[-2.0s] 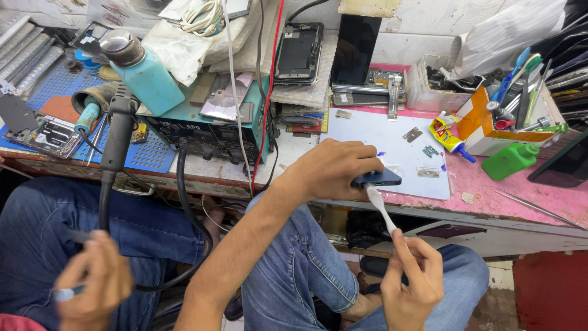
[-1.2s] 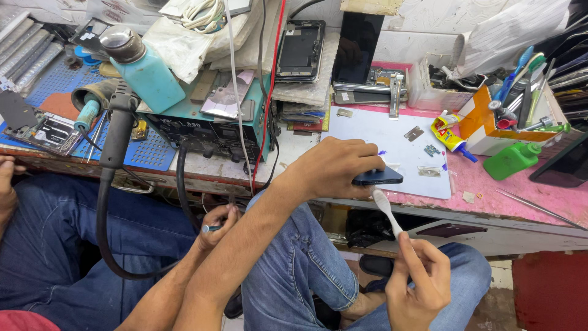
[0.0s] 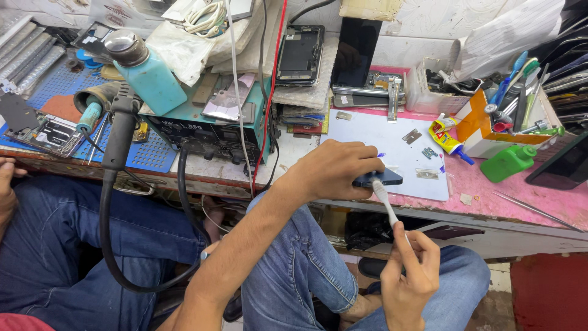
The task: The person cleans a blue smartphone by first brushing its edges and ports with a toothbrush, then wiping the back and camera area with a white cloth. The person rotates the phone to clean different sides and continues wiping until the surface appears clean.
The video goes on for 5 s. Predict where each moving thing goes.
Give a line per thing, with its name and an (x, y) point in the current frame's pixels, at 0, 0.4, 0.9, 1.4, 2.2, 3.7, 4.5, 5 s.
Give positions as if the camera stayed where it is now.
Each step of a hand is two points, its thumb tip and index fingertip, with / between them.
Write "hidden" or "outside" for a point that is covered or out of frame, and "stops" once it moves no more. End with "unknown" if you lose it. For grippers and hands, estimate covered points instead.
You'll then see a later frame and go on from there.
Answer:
white toothbrush: (391, 215) (387, 226) (367, 232) (382, 233) (406, 217) (394, 219) (405, 216) (402, 214)
right hand: (394, 245)/(398, 224) (392, 249)/(395, 233) (380, 255)/(380, 236) (390, 258)/(394, 241) (413, 249)/(417, 230) (405, 251)/(407, 230) (404, 248)/(409, 229) (398, 250)/(402, 230)

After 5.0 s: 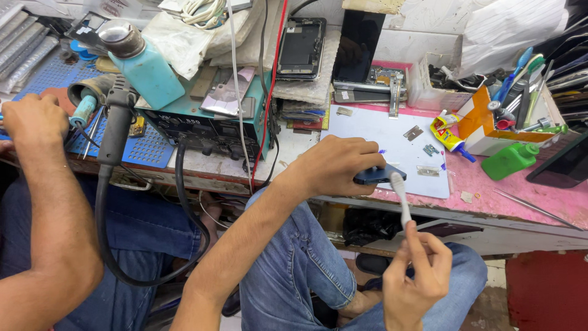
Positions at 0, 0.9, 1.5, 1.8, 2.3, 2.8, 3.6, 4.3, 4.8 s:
blue smartphone: (380, 175) (381, 172) (380, 173) (381, 163) (382, 161) (383, 162) (384, 163) (388, 165) (379, 164)
white toothbrush: (405, 210) (493, 203) (545, 86) (486, 132) (486, 132) (509, 122) (525, 118) (542, 114) (542, 114)
small white cloth: hidden hidden hidden (387, 174) (387, 174) (387, 174) (398, 176) (407, 178) (392, 160)
left hand: (374, 189)/(378, 168) (375, 183)/(377, 166) (375, 184)/(378, 166) (376, 170)/(377, 159) (377, 170)/(377, 156) (377, 168)/(376, 157) (377, 172)/(378, 158) stops
right hand: (400, 246)/(405, 226) (483, 230)/(510, 212) (542, 100)/(549, 92) (529, 139)/(534, 123) (414, 174)/(420, 162) (480, 158)/(498, 152) (521, 95)/(533, 98) (399, 170)/(402, 163) (397, 169)/(402, 154)

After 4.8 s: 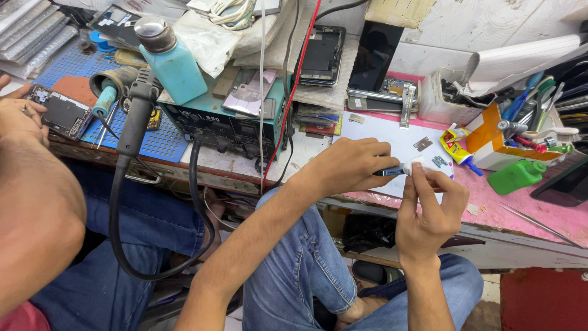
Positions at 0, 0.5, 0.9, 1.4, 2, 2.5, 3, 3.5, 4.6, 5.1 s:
blue smartphone: (391, 171) (395, 172) (392, 173) (399, 170) (382, 172) (395, 167) (407, 151) (389, 150) (382, 136) (377, 140)
small white cloth: (408, 168) (418, 168) (414, 168) (417, 184) (397, 173) (398, 167) (397, 157) (394, 140) (395, 135) (390, 142)
left hand: (390, 181)/(394, 165) (389, 183)/(395, 166) (387, 182)/(395, 166) (392, 180)/(396, 164) (383, 182)/(395, 162) (387, 179)/(394, 161) (380, 172)/(402, 141) (392, 172)/(420, 120) (388, 157)/(407, 106) (377, 162)/(404, 110)
right hand: (409, 177)/(416, 163) (412, 176)/(417, 164) (404, 172)/(409, 164) (430, 184)/(432, 174) (411, 170)/(416, 164) (405, 177)/(405, 164) (392, 169)/(396, 160) (388, 160)/(392, 144) (393, 152)/(388, 141) (383, 157)/(382, 145)

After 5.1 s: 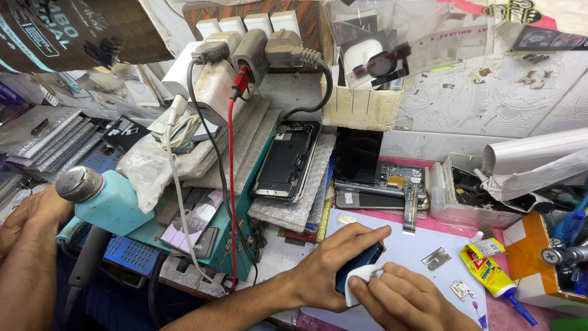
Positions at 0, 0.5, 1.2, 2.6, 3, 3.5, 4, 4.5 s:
small white cloth: (361, 280) (373, 258) (359, 281) (408, 234) (371, 264) (359, 292) (375, 267) (381, 263)
left hand: (360, 290)/(386, 230) (364, 283)/(386, 227) (367, 286)/(385, 229) (367, 277)/(383, 229) (361, 289)/(386, 230) (371, 307)/(389, 234) (361, 288)/(387, 231) (362, 289)/(388, 232)
right hand: (369, 284)/(358, 276) (383, 271)/(374, 256) (374, 292)/(363, 276) (413, 240)/(408, 225) (379, 278)/(370, 261) (361, 303)/(343, 306) (377, 279)/(373, 264) (384, 274)/(381, 262)

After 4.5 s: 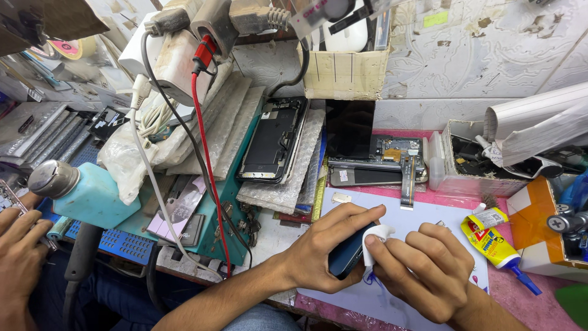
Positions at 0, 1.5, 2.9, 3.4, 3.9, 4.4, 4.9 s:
blue smartphone: (349, 252) (351, 250) (349, 249) (348, 248) (350, 249) (349, 249) (360, 259)
small white cloth: (375, 241) (382, 238) (378, 249) (375, 245) (372, 251) (381, 240) (365, 274)
left hand: (357, 268)/(381, 207) (360, 266)/(381, 207) (352, 269)/(380, 207) (355, 267)/(379, 207) (357, 272)/(380, 207) (353, 268)/(379, 207) (353, 290)/(393, 224)
right hand: (379, 251)/(374, 240) (386, 252)/(381, 239) (374, 261)/(368, 252) (378, 257)/(367, 247) (368, 271)/(361, 261) (379, 253)/(370, 244) (368, 287)/(359, 289)

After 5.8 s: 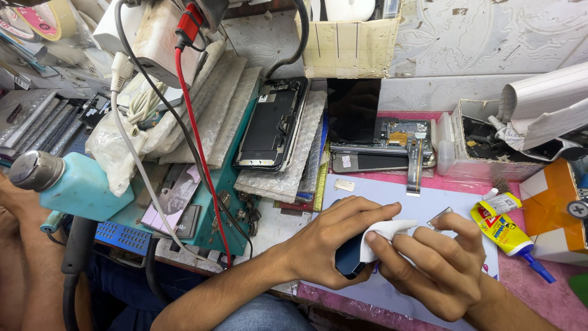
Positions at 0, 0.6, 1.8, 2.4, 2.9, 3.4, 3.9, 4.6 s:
blue smartphone: (352, 255) (352, 245) (350, 243) (354, 232) (354, 221) (357, 218) (368, 226) (368, 231)
small white cloth: (383, 235) (374, 243) (382, 223) (375, 220) (374, 225) (365, 234) (398, 220) (383, 243)
left hand: (371, 273)/(395, 211) (363, 274)/(391, 205) (362, 254)/(388, 198) (374, 252)/(362, 171) (371, 245)/(359, 159) (375, 250)/(366, 164) (383, 249)/(386, 165) (382, 264)/(383, 172)
right hand: (383, 256)/(376, 242) (375, 265)/(364, 255) (387, 230)/(377, 218) (383, 231)/(376, 211) (385, 233)/(377, 216) (378, 246)/(361, 229) (404, 229)/(391, 214) (392, 239)/(379, 229)

